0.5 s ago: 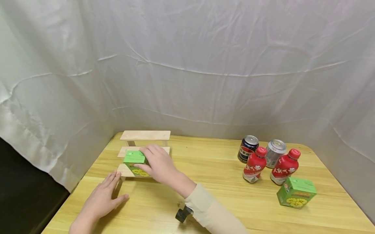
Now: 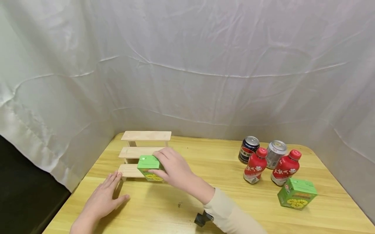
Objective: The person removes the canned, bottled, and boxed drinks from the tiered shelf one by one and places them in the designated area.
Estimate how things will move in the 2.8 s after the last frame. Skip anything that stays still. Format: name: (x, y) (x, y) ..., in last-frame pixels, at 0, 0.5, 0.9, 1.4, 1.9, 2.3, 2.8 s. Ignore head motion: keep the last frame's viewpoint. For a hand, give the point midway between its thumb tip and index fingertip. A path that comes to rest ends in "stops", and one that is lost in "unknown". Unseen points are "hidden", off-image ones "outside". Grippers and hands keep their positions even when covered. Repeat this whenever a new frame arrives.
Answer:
green drink carton: (151, 168) (173, 172) (198, 173) (224, 179) (241, 184) (253, 187) (259, 188)
right hand: (152, 163) (173, 167) (198, 168) (224, 174) (242, 180) (254, 182) (263, 183)

